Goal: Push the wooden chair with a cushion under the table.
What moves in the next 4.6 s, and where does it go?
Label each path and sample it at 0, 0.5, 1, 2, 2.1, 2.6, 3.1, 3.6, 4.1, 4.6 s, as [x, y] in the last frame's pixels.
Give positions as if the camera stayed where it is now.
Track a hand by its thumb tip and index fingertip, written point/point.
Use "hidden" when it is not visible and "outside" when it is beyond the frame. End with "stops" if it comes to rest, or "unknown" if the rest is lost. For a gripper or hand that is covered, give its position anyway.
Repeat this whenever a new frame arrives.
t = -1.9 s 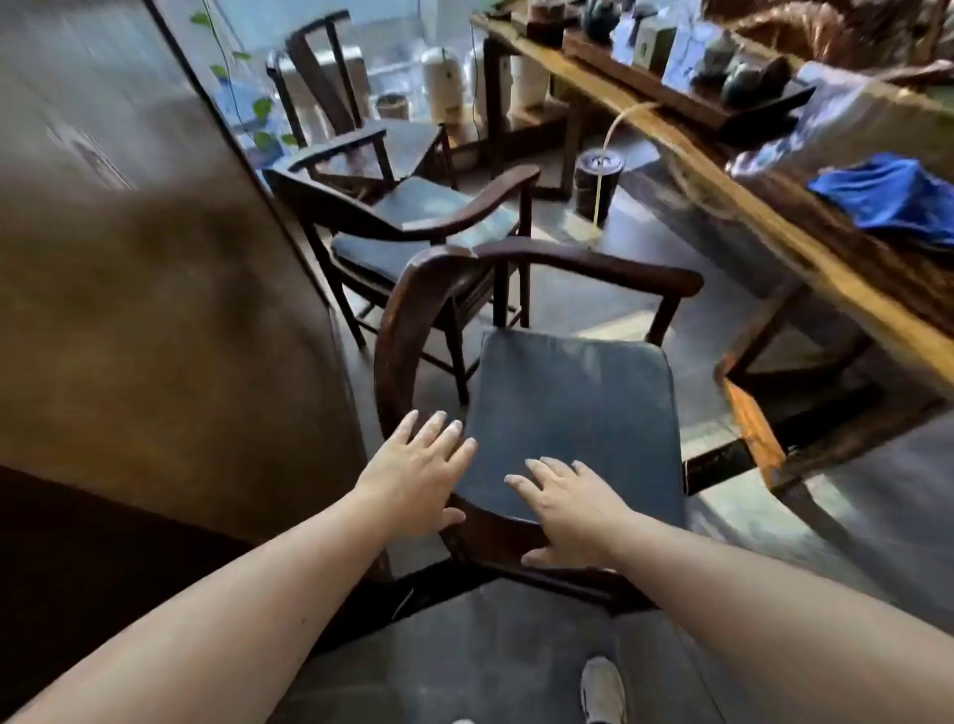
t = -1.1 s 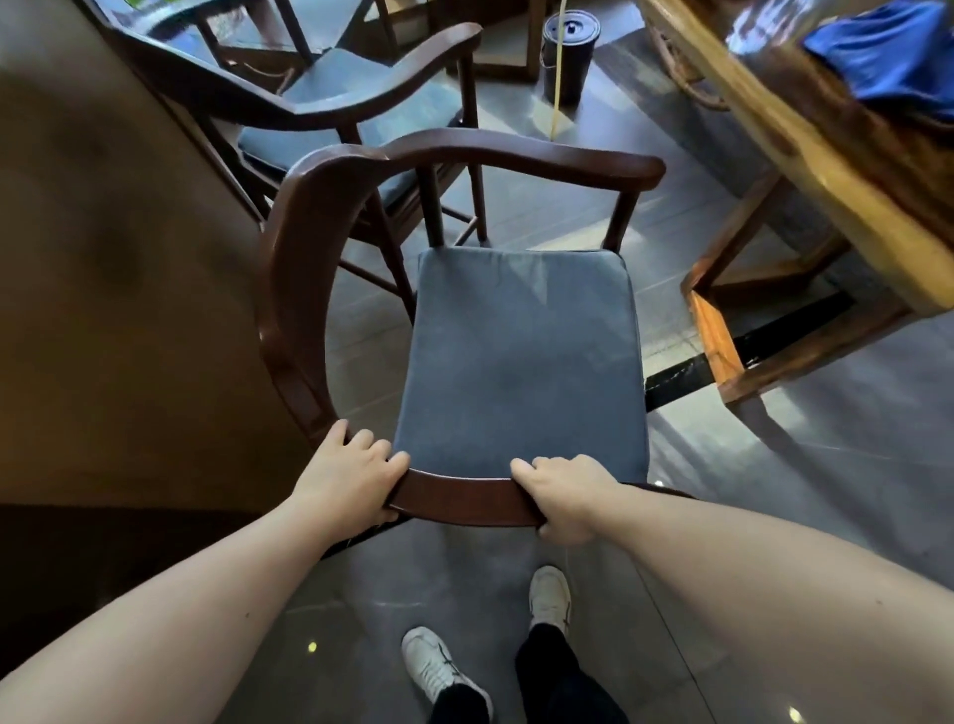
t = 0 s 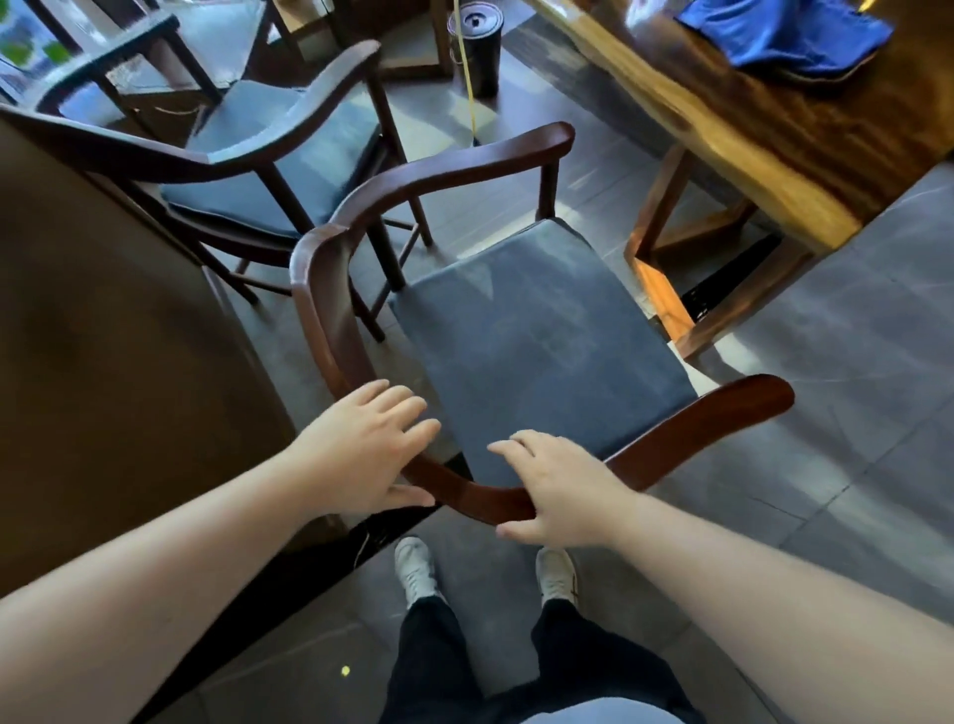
wooden armchair with blue cushion: [529, 346] [481, 342] [503, 341] [548, 322] [545, 322] [558, 295] [568, 296] [592, 303] [561, 277] [558, 263]
left hand: [439, 497]/[432, 425] [339, 384]/[364, 360] [391, 400]/[391, 380] [419, 370]/[438, 359] [421, 368]/[437, 356] [425, 292]/[442, 284] [439, 294]/[451, 284] [468, 309]/[479, 300] [421, 259]/[436, 256] [418, 233]/[428, 231]
right hand: [497, 529]/[491, 443] [426, 500]/[433, 455] [520, 520]/[521, 503] [504, 465]/[518, 441] [507, 472]/[522, 444] [475, 374]/[497, 364] [529, 409]/[558, 405] [577, 419]/[597, 419] [514, 369]/[539, 365] [504, 340]/[529, 334]

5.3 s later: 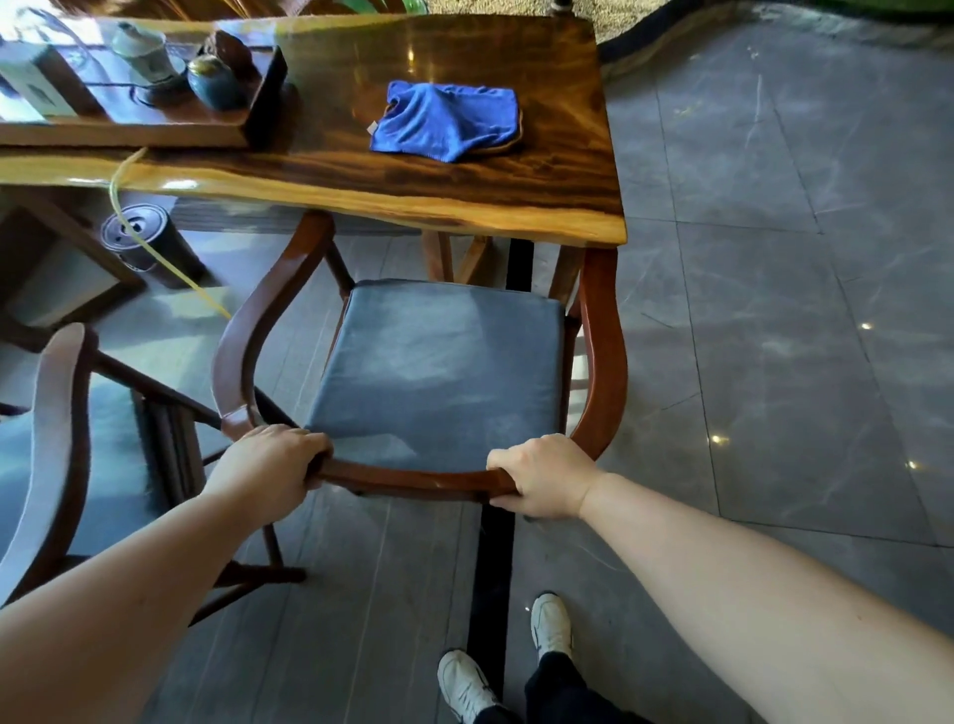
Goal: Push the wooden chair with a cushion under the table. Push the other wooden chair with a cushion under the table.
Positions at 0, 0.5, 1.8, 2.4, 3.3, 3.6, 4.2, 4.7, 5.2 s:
wooden armchair with blue cushion: [440, 379] [436, 378] [295, 372] stops
wooden armchair with blue cushion: [82, 470] [82, 470] [82, 470] [90, 533] [132, 488] [163, 445] [178, 429] [176, 417] [178, 430]
left hand: [316, 478]/[327, 462] [337, 481]/[328, 458] outside outside outside outside outside outside outside
right hand: [488, 496]/[498, 470] [489, 502]/[494, 476] [36, 565]/outside [35, 527]/[29, 507] [57, 491]/[91, 455] [68, 476]/[116, 443] outside/[55, 480] outside outside

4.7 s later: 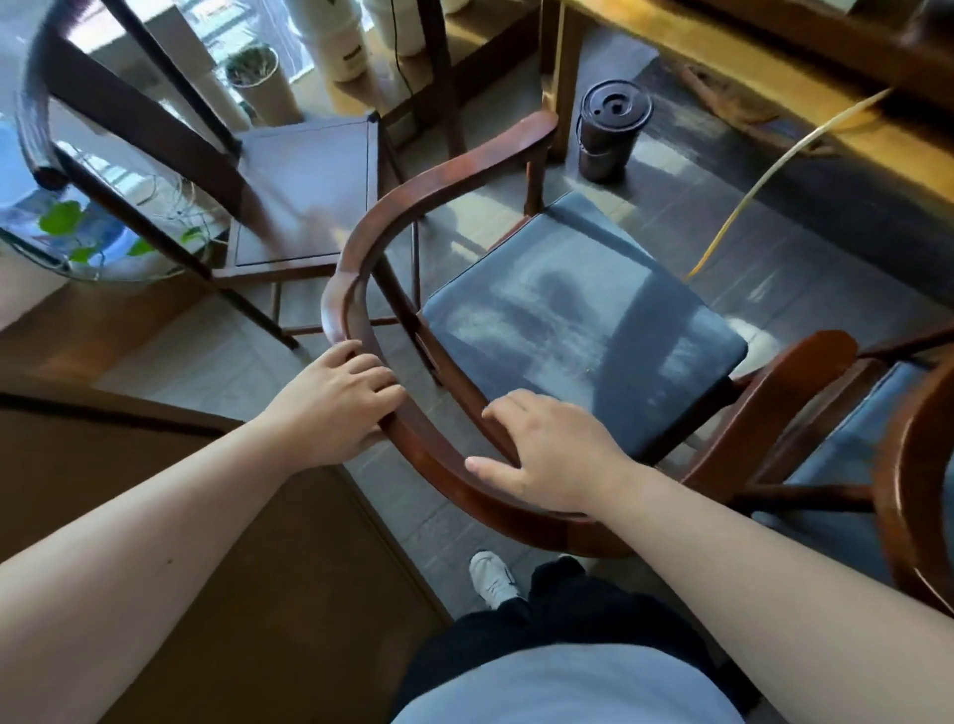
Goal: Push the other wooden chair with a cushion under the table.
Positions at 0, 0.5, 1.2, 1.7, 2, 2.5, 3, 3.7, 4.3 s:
wooden armchair with blue cushion: [574, 336] [543, 328] [571, 305] [625, 272] [628, 275] [632, 278] [622, 276] [666, 272] [666, 278]
left hand: [386, 441]/[398, 403] [373, 400]/[374, 381] [418, 360]/[410, 347] [486, 309]/[482, 279] [492, 301]/[482, 282] [470, 291]/[483, 272] [468, 283]/[471, 263] [567, 277]/[561, 259] [565, 277]/[562, 263]
right hand: [466, 456]/[485, 410] [415, 477]/[429, 428] [502, 474]/[507, 434] [561, 393]/[575, 367] [552, 374]/[575, 371] [554, 374]/[574, 369] [526, 338]/[559, 358] [634, 335]/[674, 345] [630, 343]/[672, 346]

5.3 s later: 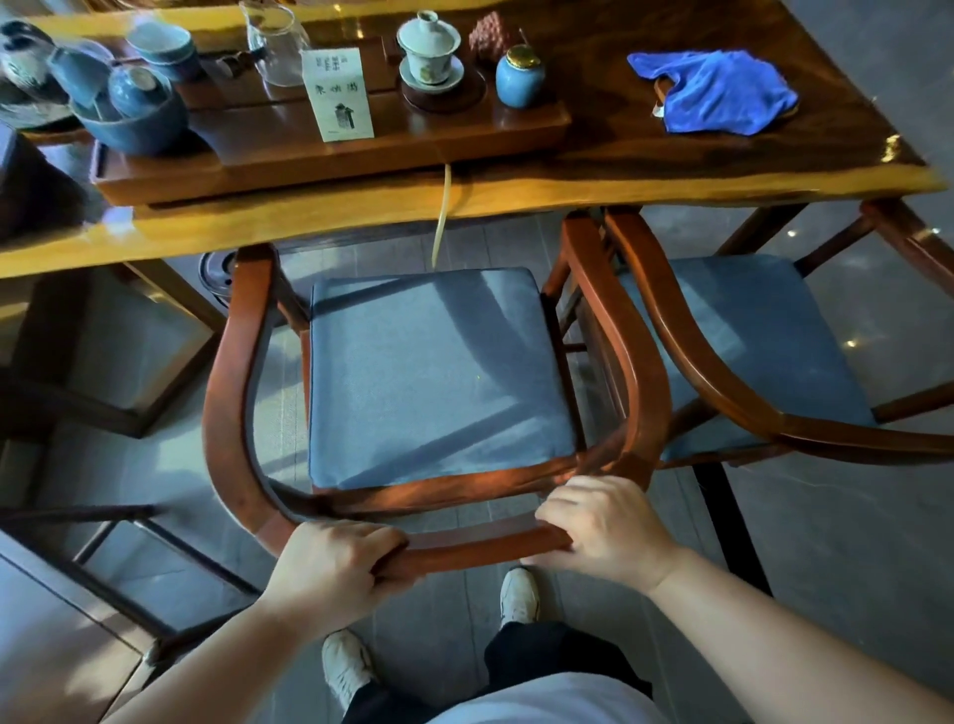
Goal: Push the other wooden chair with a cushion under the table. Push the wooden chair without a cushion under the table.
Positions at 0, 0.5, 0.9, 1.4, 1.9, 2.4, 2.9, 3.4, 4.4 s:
wooden chair without cushion: [63, 642] [63, 642] [63, 642] [63, 642] [63, 642] [63, 642] outside outside outside
left hand: [415, 571]/[395, 550] [436, 581]/[417, 549] [433, 586]/[408, 510] outside outside outside outside outside outside
right hand: [520, 553]/[556, 525] [540, 556]/[563, 520] [522, 573]/[515, 482] [218, 721]/[178, 626] outside outside outside outside outside

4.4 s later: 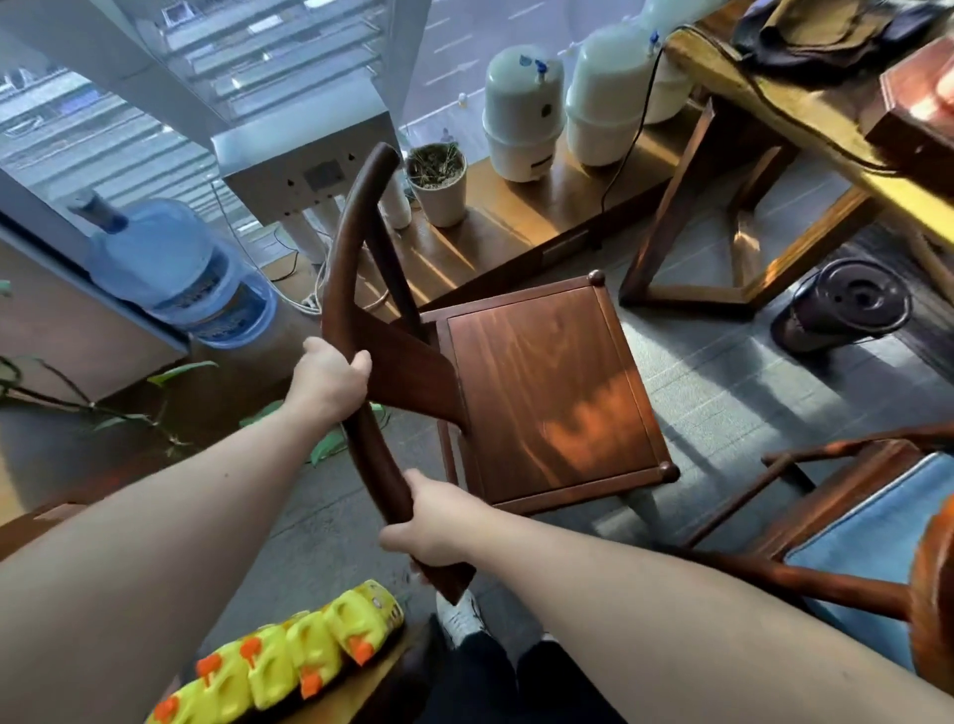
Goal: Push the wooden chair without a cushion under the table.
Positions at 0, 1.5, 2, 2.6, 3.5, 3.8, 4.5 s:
wooden chair without cushion: [534, 396] [586, 416] [630, 389] [639, 385] [688, 375] [702, 379] [700, 381]
left hand: [362, 352]/[321, 358] [437, 420]/[438, 416] [508, 364]/[520, 358] [535, 336]/[562, 325] [599, 300]/[613, 290] [613, 319]/[633, 306] [639, 335]/[665, 302]
right hand: [381, 538]/[404, 492] [511, 559]/[528, 548] [594, 480]/[604, 473] [625, 465]/[645, 449] [680, 416]/[704, 416] [726, 441]/[751, 439] [687, 418]/[752, 397]

